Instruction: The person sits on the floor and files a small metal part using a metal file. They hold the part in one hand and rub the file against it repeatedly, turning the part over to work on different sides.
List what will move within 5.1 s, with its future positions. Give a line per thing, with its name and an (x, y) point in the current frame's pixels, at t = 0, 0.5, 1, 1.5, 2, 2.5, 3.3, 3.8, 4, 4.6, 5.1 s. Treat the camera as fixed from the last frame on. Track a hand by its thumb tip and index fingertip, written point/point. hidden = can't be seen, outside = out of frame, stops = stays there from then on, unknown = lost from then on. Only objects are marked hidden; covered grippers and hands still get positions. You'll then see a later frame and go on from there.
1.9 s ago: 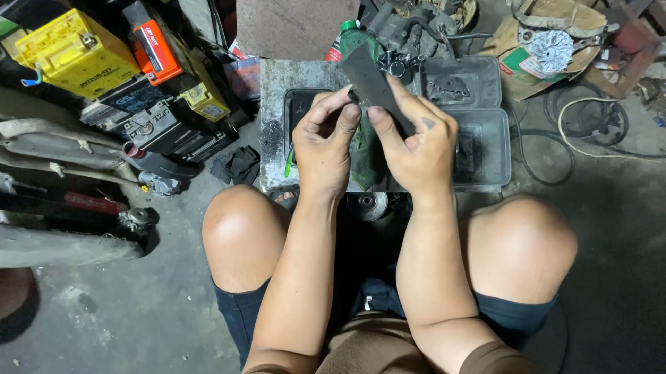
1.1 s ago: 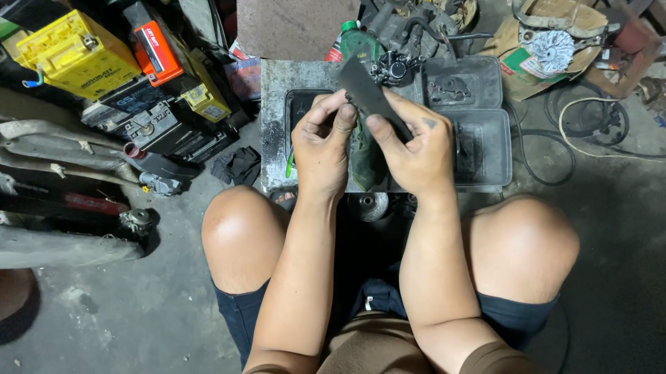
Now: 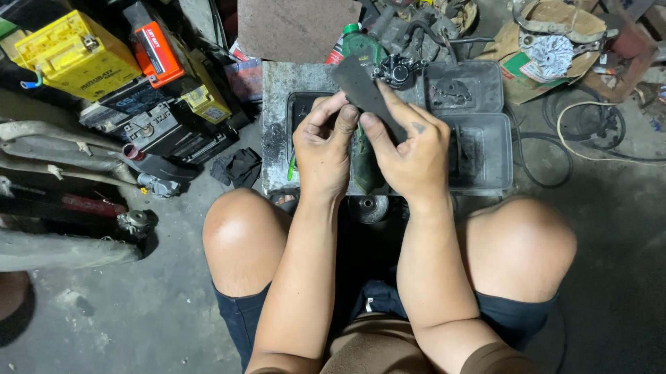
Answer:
dark flat-handled wire brush: (369, 99) (370, 104) (434, 82) (428, 89) (409, 93) (440, 78) (413, 89) (443, 80) (445, 78) (412, 109) (406, 120)
small metal clip: (350, 102) (348, 105) (365, 110) (390, 119) (375, 115) (362, 109) (377, 112) (386, 111) (390, 103) (355, 100) (356, 99)
left hand: (356, 109)/(352, 91) (357, 110)/(354, 92) (350, 127)/(372, 101) (388, 124)/(392, 115) (372, 113)/(374, 123) (368, 112)/(363, 131) (374, 111)/(378, 119) (387, 118)/(380, 109) (381, 113)/(379, 107) (343, 103)/(348, 96) (344, 104)/(349, 97)
right hand: (366, 115)/(374, 83) (367, 121)/(368, 93) (417, 106)/(411, 89) (401, 114)/(406, 121) (389, 115)/(393, 127) (410, 110)/(410, 119) (391, 112)/(397, 130) (411, 103)/(413, 114) (414, 102)/(409, 108) (410, 125)/(407, 120) (403, 134)/(407, 134)

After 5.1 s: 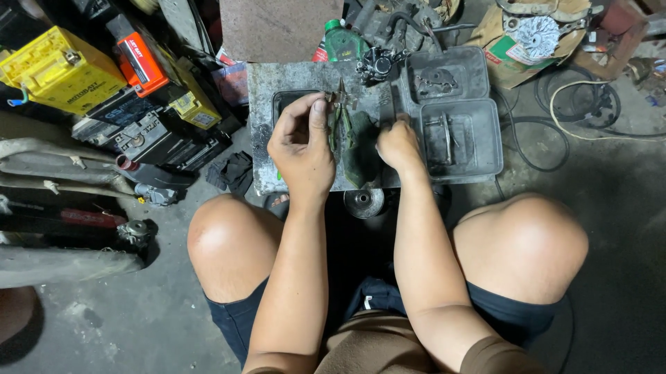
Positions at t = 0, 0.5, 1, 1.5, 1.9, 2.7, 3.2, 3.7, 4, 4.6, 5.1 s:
dark flat-handled wire brush: (391, 114) (390, 117) (389, 116) (387, 116) (388, 116) (404, 112) (424, 127) stops
small metal clip: (331, 98) (335, 96) (338, 96) (339, 97) (340, 96) (342, 98) (357, 102) (371, 106) (362, 109) (361, 103) (456, 105)
left hand: (319, 103)/(323, 96) (323, 104)/(327, 97) (324, 103)/(328, 96) (327, 105)/(332, 100) (327, 104)/(331, 98) (336, 104)/(335, 100) (349, 111)/(348, 103) (360, 111)/(362, 109) (357, 115)/(357, 103) (342, 105)/(349, 107) (340, 107)/(345, 108)
right hand: (389, 128)/(395, 129) (387, 143)/(410, 128) (386, 146)/(405, 124) (387, 145)/(401, 125) (388, 143)/(404, 121) (406, 119)/(410, 103) (402, 102)/(405, 75) (377, 104)/(384, 100) (366, 111)/(376, 111) (374, 109)/(374, 100) (463, 107)/(463, 101)

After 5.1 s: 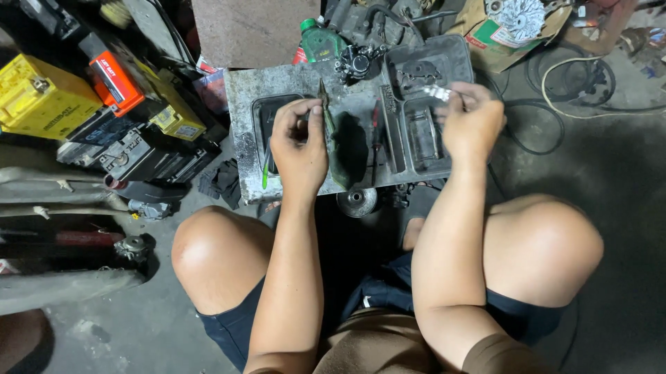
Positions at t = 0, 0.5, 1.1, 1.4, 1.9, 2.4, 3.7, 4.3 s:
small metal clip: (437, 93) (449, 122) hidden hidden hidden hidden (442, 122) (442, 122)
grey brake pad: (419, 75) (419, 75) (419, 75) (419, 75) hidden hidden (328, 114) (321, 118)
left hand: (314, 108)/(319, 108) (311, 111)/(317, 114) (316, 107)/(319, 114) (322, 110)/(325, 107) (325, 111)/(327, 109) (330, 116)/(332, 112) (307, 105)/(319, 99) (304, 107)/(318, 108)
right hand: (444, 95)/(444, 89) (458, 123)/(456, 120) (444, 88)/(453, 82) (426, 77)/(427, 61) (438, 69)/(423, 59) (434, 71)/(441, 63) (348, 110)/(332, 108) (335, 119)/(330, 119)

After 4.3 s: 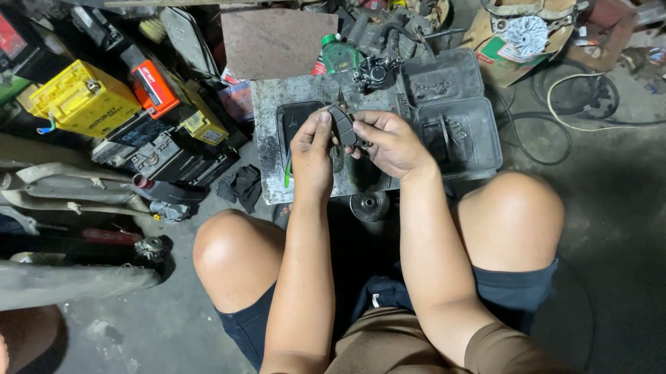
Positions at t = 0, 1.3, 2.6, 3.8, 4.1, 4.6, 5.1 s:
dark flat-handled wire brush: (405, 108) (405, 108) (405, 108) (405, 108) (405, 108) (405, 108) (401, 133)
grey brake pad: (342, 126) (323, 114) (314, 105) (323, 117) (313, 123) stops
left hand: (326, 116)/(339, 117) (308, 119)/(327, 111) (301, 118)/(311, 108) (314, 113)/(305, 106) (298, 112)/(301, 118) (303, 115)/(307, 118) (302, 116)/(306, 120)
right hand: (354, 127)/(349, 127) (336, 113)/(336, 127) (335, 116)/(341, 133) (352, 112)/(346, 114) (346, 132)/(346, 128) (366, 146)/(387, 137) (372, 141)/(395, 130)

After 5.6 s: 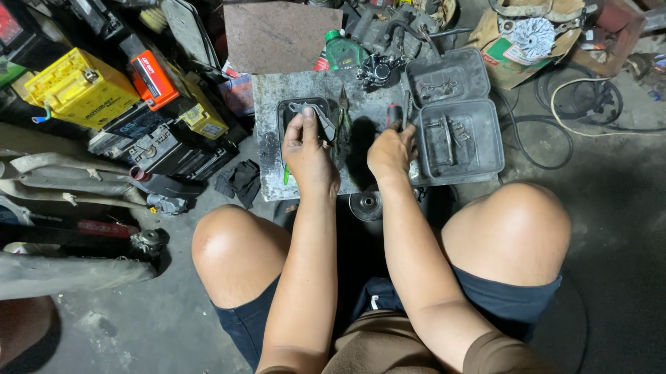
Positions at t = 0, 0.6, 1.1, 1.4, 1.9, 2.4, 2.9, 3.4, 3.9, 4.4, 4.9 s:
dark flat-handled wire brush: (408, 123) (388, 93) (345, 98) (350, 104) (347, 102) (343, 87) (327, 100) hidden (255, 128) (250, 120) (260, 118)
left hand: (307, 111)/(310, 114) (307, 113)/(310, 103) (320, 109)/(312, 103) (307, 104)/(303, 102) (309, 104)/(306, 103) (317, 111)/(314, 107) (306, 112)/(301, 110) (297, 112)/(294, 113) (300, 112)/(298, 113) (308, 115)/(303, 114) (307, 113)/(303, 109)
right hand: (379, 134)/(400, 124) (394, 116)/(394, 94) (353, 111)/(345, 91) (351, 118)/(342, 98) (357, 119)/(345, 101) (348, 112)/(339, 87) (349, 121)/(340, 99) (354, 131)/(346, 110) (352, 128)/(342, 106) (348, 125)/(340, 99) (353, 119)/(340, 98)

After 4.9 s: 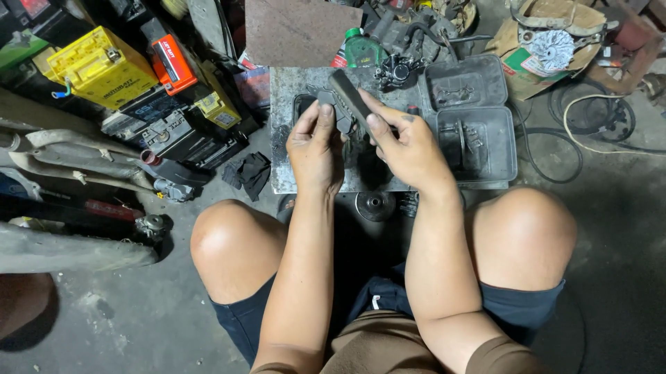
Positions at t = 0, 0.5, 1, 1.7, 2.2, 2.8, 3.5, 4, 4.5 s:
dark flat-handled wire brush: (356, 103) (361, 102) (349, 109) (362, 104) (371, 103) (382, 104) (391, 101) (379, 105) (386, 98)
left hand: (327, 109)/(323, 105) (325, 111)/(324, 109) (317, 106)/(313, 105) (336, 109)/(338, 105) (349, 113)/(351, 113) (359, 119)/(354, 112) (330, 106)/(330, 99) (353, 111)/(354, 113) (344, 104)/(343, 99)
right hand: (373, 118)/(362, 96) (368, 119)/(362, 90) (358, 125)/(350, 100) (374, 117)/(364, 93) (380, 115)/(372, 86) (392, 117)/(384, 87) (406, 105)/(399, 92) (393, 111)/(397, 101) (401, 105)/(399, 98)

